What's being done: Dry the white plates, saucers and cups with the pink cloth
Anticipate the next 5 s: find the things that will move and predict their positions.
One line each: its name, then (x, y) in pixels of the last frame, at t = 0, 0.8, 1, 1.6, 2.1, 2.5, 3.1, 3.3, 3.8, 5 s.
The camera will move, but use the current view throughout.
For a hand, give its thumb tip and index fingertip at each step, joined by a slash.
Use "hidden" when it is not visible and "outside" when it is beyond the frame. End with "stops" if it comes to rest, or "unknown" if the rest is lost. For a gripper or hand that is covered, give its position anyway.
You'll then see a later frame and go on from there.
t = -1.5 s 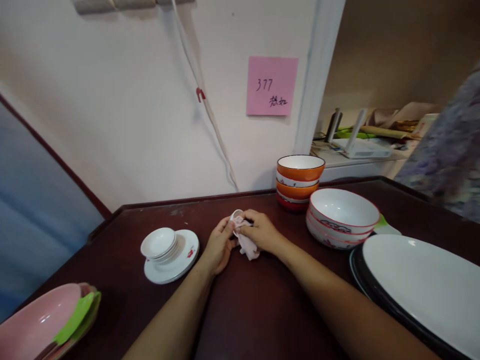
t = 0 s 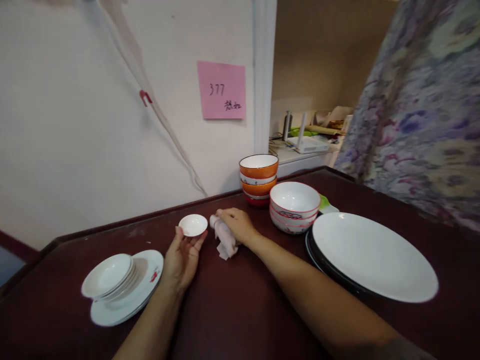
small white saucer: (193, 225) (206, 228) (210, 230) (227, 214) (227, 219) stops
pink cloth: (224, 238) (229, 252) stops
left hand: (179, 227)/(188, 222) (197, 228)/(202, 220) (201, 228)/(207, 222) (211, 235)/(213, 227) (211, 235)/(213, 228) (212, 235)/(213, 228) (211, 234)/(214, 228) stops
right hand: (218, 211)/(217, 215) (214, 225)/(211, 220) (218, 223)/(213, 220) (234, 213)/(233, 209) (234, 215)/(235, 210) (233, 215)/(235, 212) (233, 217)/(235, 213) (233, 216)/(233, 212) (232, 215)/(233, 217) (341, 300)/(323, 264)

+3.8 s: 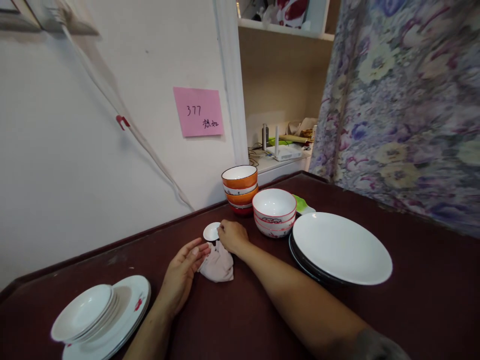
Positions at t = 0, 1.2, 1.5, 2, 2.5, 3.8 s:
stack of large white plates: (340, 249) (340, 249) (341, 247) (340, 242) (340, 239) (335, 222)
right hand: (220, 227)/(221, 230) (319, 295)/(301, 264) (319, 282)/(307, 254) (322, 280)/(307, 254) (322, 280)/(307, 258) (326, 256)/(310, 236)

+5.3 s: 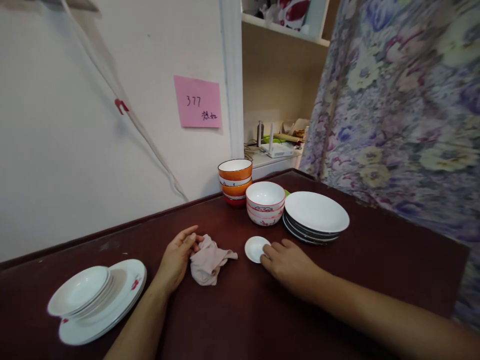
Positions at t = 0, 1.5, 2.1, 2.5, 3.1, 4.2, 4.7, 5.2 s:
small white saucer: (257, 249) (284, 244) stops
small white saucer: (79, 290) (79, 290) (83, 299) (84, 298) (76, 277) (186, 237) (188, 238) (195, 232)
pink cloth: (209, 261) (187, 269) (188, 270) (187, 271) (187, 271) (198, 251) (197, 250) (200, 246)
left hand: (197, 234)/(197, 227) (166, 230)/(166, 221) (78, 303)/(69, 299) (73, 305)/(69, 299) (62, 271)/(69, 269) (187, 238)/(180, 232) (187, 243)/(187, 235) (191, 238)/(190, 236)
right hand: (270, 264)/(266, 264) (198, 276)/(190, 265) (199, 277)/(192, 266) (199, 277)/(191, 267) (198, 276)/(190, 269) (208, 218)/(205, 229) (196, 231)/(190, 231) (202, 223)/(198, 224)

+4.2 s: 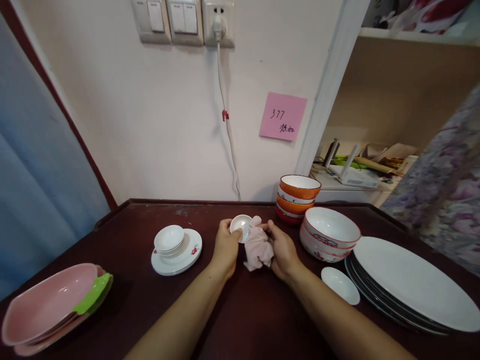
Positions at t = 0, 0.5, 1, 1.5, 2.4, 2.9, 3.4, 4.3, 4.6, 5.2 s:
small white saucer: (241, 228) (241, 230) (248, 227) (248, 229) (253, 231) (238, 224) (244, 226) stops
pink cloth: (257, 247) (249, 245) (251, 243) (251, 245) (254, 250) (254, 243) (249, 246) (254, 258) (250, 247) (249, 254)
left hand: (241, 230)/(237, 222) (239, 234)/(241, 227) (244, 231)/(243, 229) (243, 233)/(243, 225) (247, 233)/(247, 224) (235, 224)/(232, 217) (241, 230)/(240, 223) (244, 235)/(244, 222) (245, 233)/(245, 220) (249, 238)/(239, 217)
right hand: (267, 221)/(260, 229) (248, 226)/(243, 225) (254, 222)/(251, 222) (254, 225)/(251, 225) (248, 228)/(256, 228) (262, 216)/(257, 224) (248, 230)/(242, 227) (246, 241)/(244, 241) (250, 228)/(248, 229) (242, 230)/(244, 227)

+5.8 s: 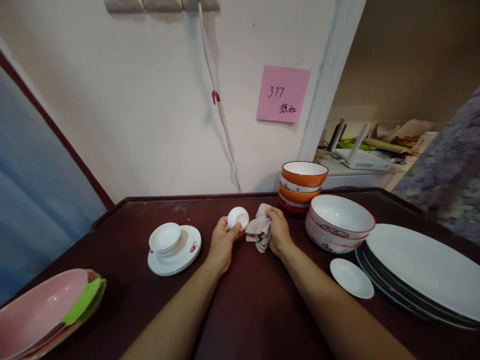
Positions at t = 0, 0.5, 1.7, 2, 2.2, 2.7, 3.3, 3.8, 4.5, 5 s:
small white saucer: (238, 218) (235, 228) (243, 217) (247, 214) (250, 215) (235, 218) (244, 225) stops
pink cloth: (259, 229) (240, 229) (254, 249) (257, 248) (263, 249) (259, 235) (250, 230) (251, 228) (260, 244) (265, 247)
left hand: (242, 223)/(237, 220) (248, 233)/(248, 223) (245, 229)/(250, 220) (244, 234)/(249, 221) (249, 232)/(233, 205) (237, 224)/(229, 206) (247, 234)/(246, 214) (250, 237)/(244, 213) (245, 229)/(248, 216) (251, 238)/(246, 213)
right hand: (265, 209)/(265, 209) (243, 225)/(232, 221) (251, 210)/(239, 228) (246, 217)/(240, 225) (249, 217)/(245, 225) (261, 207)/(252, 218) (249, 224)/(247, 224) (249, 227)/(248, 228) (245, 227)/(246, 228) (249, 226)/(250, 227)

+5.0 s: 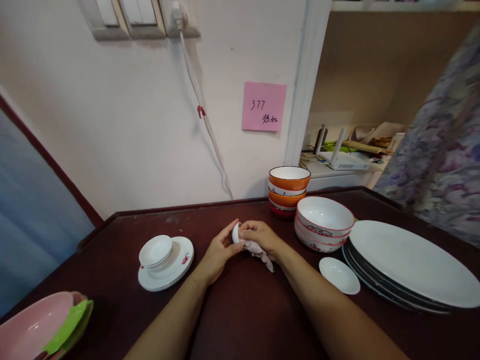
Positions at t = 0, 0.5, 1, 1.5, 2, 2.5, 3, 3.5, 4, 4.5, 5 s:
small white saucer: (236, 234) (230, 229) (225, 225) (261, 250) (356, 274) (340, 269) (340, 272) (337, 274) (333, 277) stops
small white saucer: (155, 250) (155, 250) (155, 250) (155, 250) (155, 250) (155, 250) (155, 250) (155, 250) (155, 250) (154, 256) (215, 220)
pink cloth: (257, 252) (250, 235) (253, 238) (253, 238) (253, 238) (253, 238) (253, 238) (253, 238) (253, 238) (253, 238) hidden
left hand: (242, 244)/(238, 220) (220, 225)/(228, 218) (215, 221)/(228, 218) (221, 219)/(236, 219) (229, 223)/(238, 221) (232, 225)/(238, 221) (232, 227)/(237, 224) (229, 231)/(235, 228) unknown
right hand: (240, 233)/(242, 233) (250, 215)/(247, 216) (229, 238)/(227, 235) (274, 272)/(268, 270) (372, 297)/(364, 297) (356, 287)/(351, 291) (356, 295)/(345, 291) (298, 295)/(287, 281) (163, 264)/(159, 270) (162, 256)/(160, 262) (225, 225)/(219, 225)

